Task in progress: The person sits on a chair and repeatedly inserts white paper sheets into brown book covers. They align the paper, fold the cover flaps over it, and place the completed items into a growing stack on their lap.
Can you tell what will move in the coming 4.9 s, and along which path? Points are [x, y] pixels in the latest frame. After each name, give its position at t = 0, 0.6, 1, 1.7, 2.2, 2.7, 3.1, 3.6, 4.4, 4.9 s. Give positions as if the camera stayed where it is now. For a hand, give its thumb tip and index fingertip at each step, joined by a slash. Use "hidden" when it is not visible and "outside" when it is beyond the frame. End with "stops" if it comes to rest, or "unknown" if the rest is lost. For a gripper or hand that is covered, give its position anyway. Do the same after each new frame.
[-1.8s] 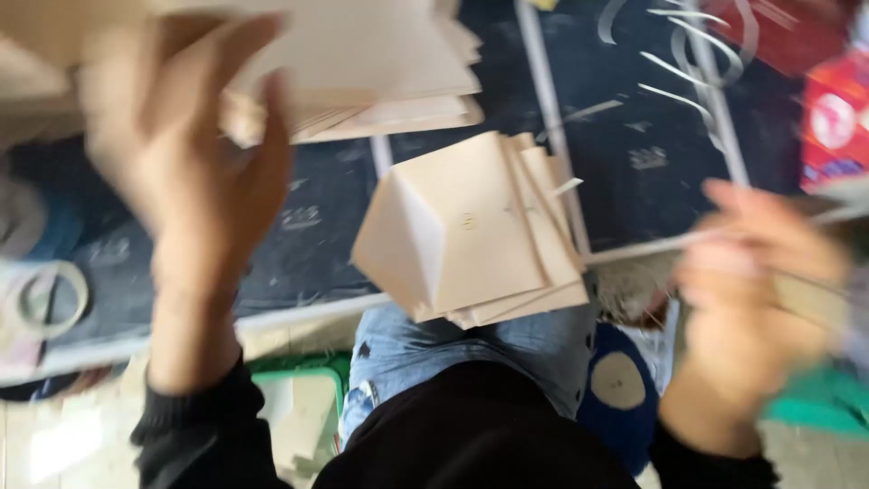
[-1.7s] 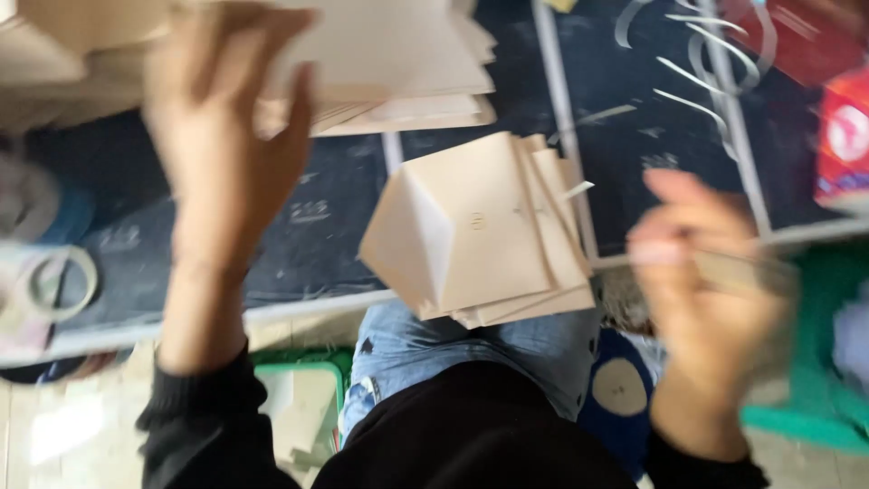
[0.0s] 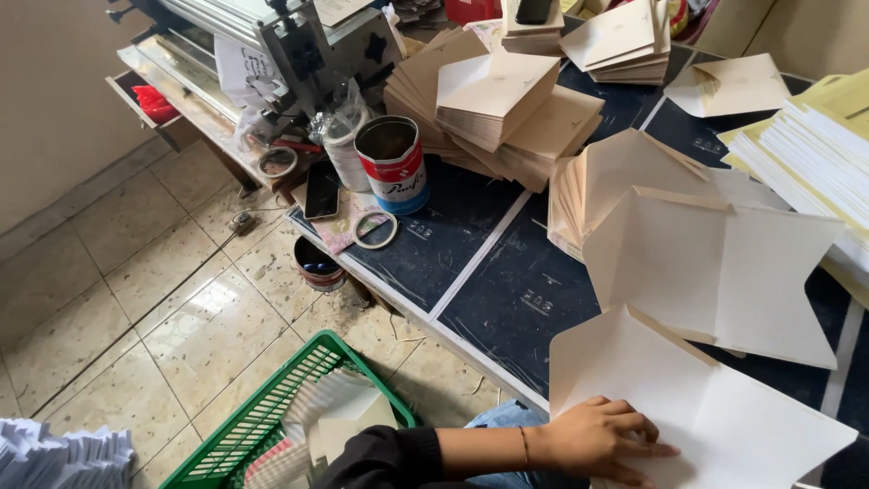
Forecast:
tan envelope with white lining: [699, 414] [686, 391] [682, 393] [681, 387] [702, 407] [689, 408] [687, 409] [684, 409] [697, 423] [664, 408]
bunch of white tape backing strips: hidden hidden hidden hidden hidden outside outside outside [830, 445] [745, 428]
small dark hand tool: hidden hidden hidden [733, 384] [731, 458] outside outside outside [715, 464] [706, 429]
left hand: [643, 484]/[672, 450] [633, 462]/[670, 438] [642, 469]/[675, 440] [670, 473]/[693, 429] [682, 482]/[707, 443] [685, 479]/[711, 444] [634, 467]/[699, 446] [622, 462]/[688, 446] outside/[714, 410] [626, 441]/[675, 416]

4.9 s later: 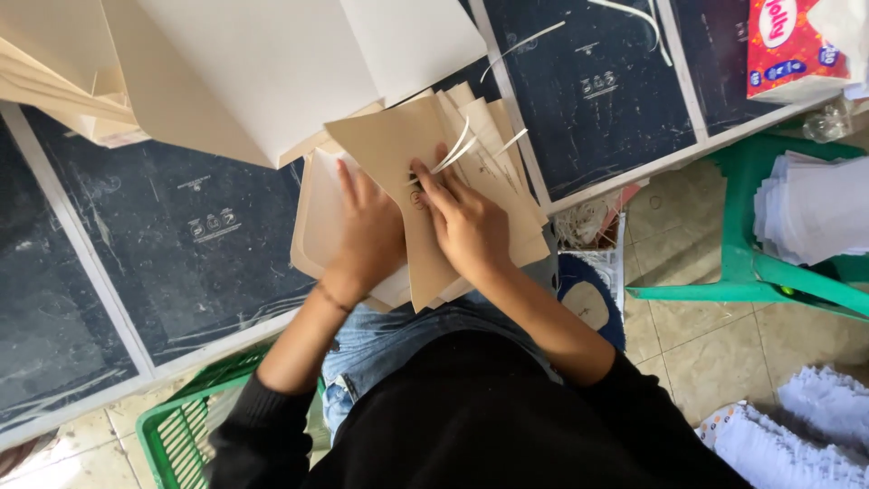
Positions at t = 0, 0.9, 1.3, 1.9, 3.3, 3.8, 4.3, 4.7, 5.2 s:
tan envelope with white lining: [285, 68] [251, 39] [424, 171] [400, 174] [418, 168] [427, 176] [386, 198] [389, 200] hidden
tan envelope with white lining: hidden hidden [178, 19] [178, 19] [178, 19] [178, 19] [178, 19] outside [402, 184]
bunch of white tape backing strips: [452, 149] [441, 162] [456, 144] [481, 115] [698, 92] [523, 122] [450, 141] [451, 146] hidden
small dark hand tool: [432, 183] [435, 194] [439, 169] [444, 131] hidden hidden [439, 185] [439, 184] [432, 157]
left hand: [403, 242]/[413, 179] [261, 175]/[269, 185] [389, 282]/[394, 285] [436, 241]/[443, 195] [406, 267]/[438, 203] [426, 275]/[409, 143] [387, 241]/[388, 187] [244, 68]/[230, 82] [429, 272]/[408, 278]
right hand: [426, 196]/[414, 166] [428, 197]/[413, 168] [479, 165]/[472, 142] [453, 144]/[438, 123] [652, 117]/[657, 83] [521, 150]/[512, 131] [419, 194]/[404, 160] [427, 190]/[414, 159] [512, 153]/[514, 143]

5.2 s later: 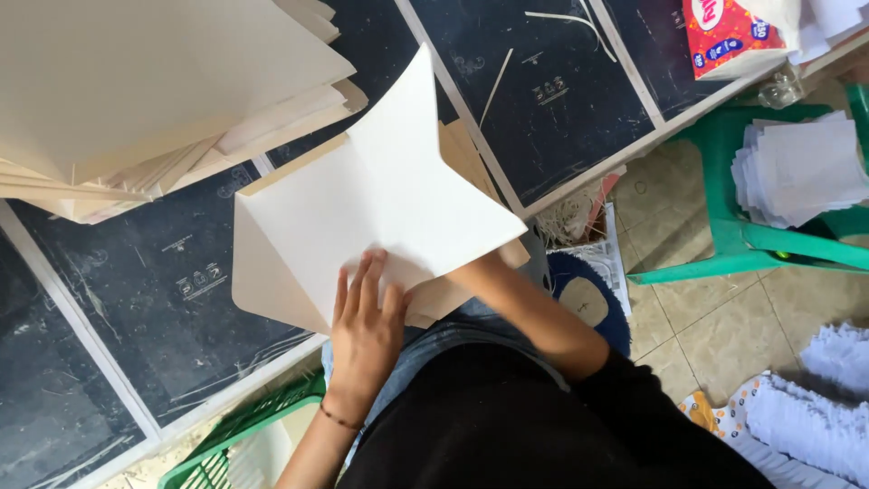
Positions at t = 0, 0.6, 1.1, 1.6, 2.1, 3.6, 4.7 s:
tan envelope with white lining: [367, 211] [365, 209] [346, 219] [370, 215] [363, 213] [372, 219] hidden
tan envelope with white lining: [143, 82] [143, 82] [143, 82] [143, 82] [143, 82] [143, 82] [332, 203]
bunch of white tape backing strips: hidden hidden [473, 177] [479, 239] [551, 92] [469, 137] hidden
small dark hand tool: [401, 178] [388, 148] [436, 208] [467, 279] hidden hidden hidden
left hand: [412, 289]/[393, 298] [412, 268]/[404, 229] [410, 269]/[401, 228] [412, 269]/[403, 230] [407, 266]/[399, 229] [412, 303]/[373, 177] [374, 261]/[366, 250]
right hand: [477, 163]/[477, 153] [391, 166]/[369, 143] [437, 219]/[415, 202] [464, 282]/[442, 270] [568, 113]/[557, 85] [478, 158]/[464, 149] [406, 211]/[418, 217]

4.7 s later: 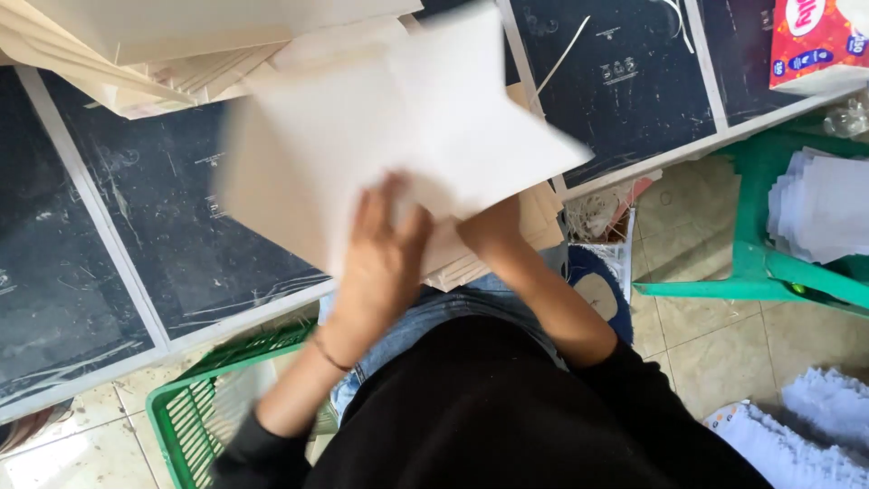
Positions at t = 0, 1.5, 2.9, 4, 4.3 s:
tan envelope with white lining: [387, 143] [443, 133] [414, 160] hidden hidden
tan envelope with white lining: [204, 24] [204, 24] [204, 24] [432, 143] [434, 149]
bunch of white tape backing strips: hidden [511, 205] [456, 100] [643, 39] [714, 16]
small dark hand tool: hidden [514, 246] [440, 153] hidden hidden
left hand: [416, 212]/[411, 200] [448, 230]/[450, 195] [412, 206]/[410, 143] [426, 252]/[426, 258] [438, 236]/[433, 224]
right hand: [448, 171]/[458, 181] [505, 251]/[487, 227] [418, 163]/[401, 128] [451, 143]/[457, 176] [625, 63]/[630, 4]

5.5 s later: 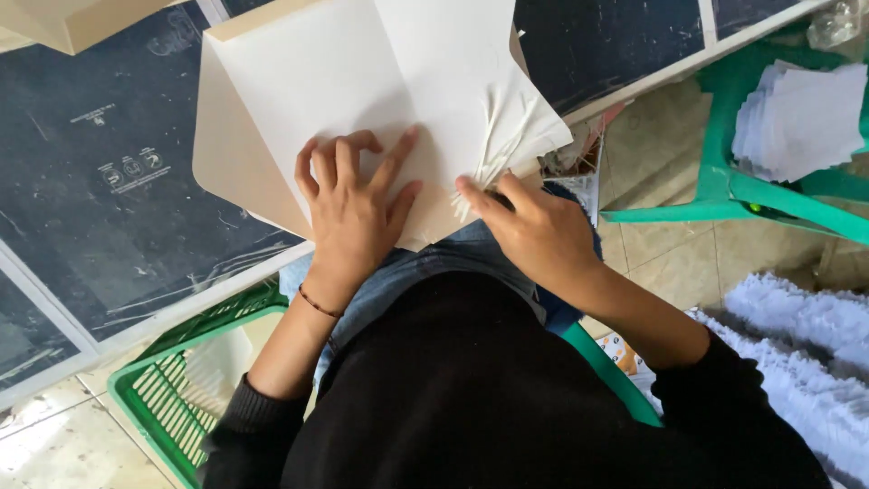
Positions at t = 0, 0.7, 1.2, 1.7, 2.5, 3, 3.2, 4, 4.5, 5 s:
tan envelope with white lining: [373, 115] [393, 90] [390, 89] [392, 111] [360, 126] hidden hidden hidden hidden hidden
tan envelope with white lining: [75, 20] [75, 20] [75, 20] [75, 20] outside [393, 77] [385, 86] [358, 88] [367, 113] [376, 91]
bunch of white tape backing strips: [496, 149] [509, 155] outside outside [434, 22] outside outside outside [489, 153] [498, 148]
small dark hand tool: [497, 200] [502, 206] hidden hidden [409, 87] hidden hidden hidden [489, 207] [493, 204]
left hand: [417, 183]/[411, 133] [413, 192]/[422, 136] [395, 216]/[377, 65] [395, 194]/[377, 62] outside [397, 214]/[392, 201] [390, 216]/[382, 217] [420, 190]/[402, 134] [418, 184]/[403, 130] [384, 212]/[405, 147]
right hand: [480, 200]/[454, 179] [484, 206]/[465, 180] outside [439, 58]/[417, 19] [405, 101]/[378, 49] [467, 32]/[469, 44] outside [467, 90]/[437, 59] [474, 210]/[452, 186] [479, 214]/[461, 188]

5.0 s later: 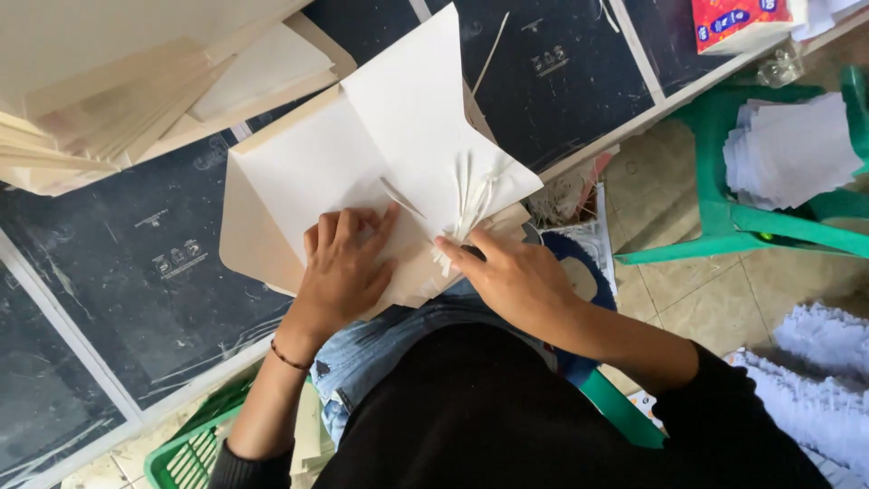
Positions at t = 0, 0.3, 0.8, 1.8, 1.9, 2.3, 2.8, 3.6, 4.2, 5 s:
tan envelope with white lining: [367, 170] [364, 168] [372, 167] [372, 171] [370, 166] [367, 166] [357, 201] [347, 202] hidden hidden
tan envelope with white lining: [115, 48] [115, 48] [115, 48] [115, 48] [115, 48] [115, 48] [115, 48] [93, 39] [361, 173] [344, 184]
bunch of white tape backing strips: [468, 204] [464, 208] [465, 208] [470, 206] [468, 197] [545, 41] [408, 105] [399, 121] outside [468, 170]
small dark hand tool: [471, 251] [472, 251] [469, 252] [471, 251] [466, 240] hidden hidden [394, 173] [423, 191] [469, 217]
left hand: [381, 269]/[394, 212] [389, 265]/[395, 210] [369, 277]/[393, 209] [371, 279]/[394, 214] [370, 281]/[396, 217] [382, 279]/[326, 139] [374, 240]/[357, 176] [190, 118]/[191, 136] [405, 248]/[407, 221] [406, 246]/[403, 208]
right hand: [461, 261]/[441, 241] [460, 263]/[441, 239] [458, 262]/[435, 238] [459, 259]/[438, 237] [463, 246]/[436, 224] [538, 89]/[521, 76] [386, 170]/[360, 140] [391, 178]/[361, 153] [527, 41]/outside [456, 227]/[427, 213]

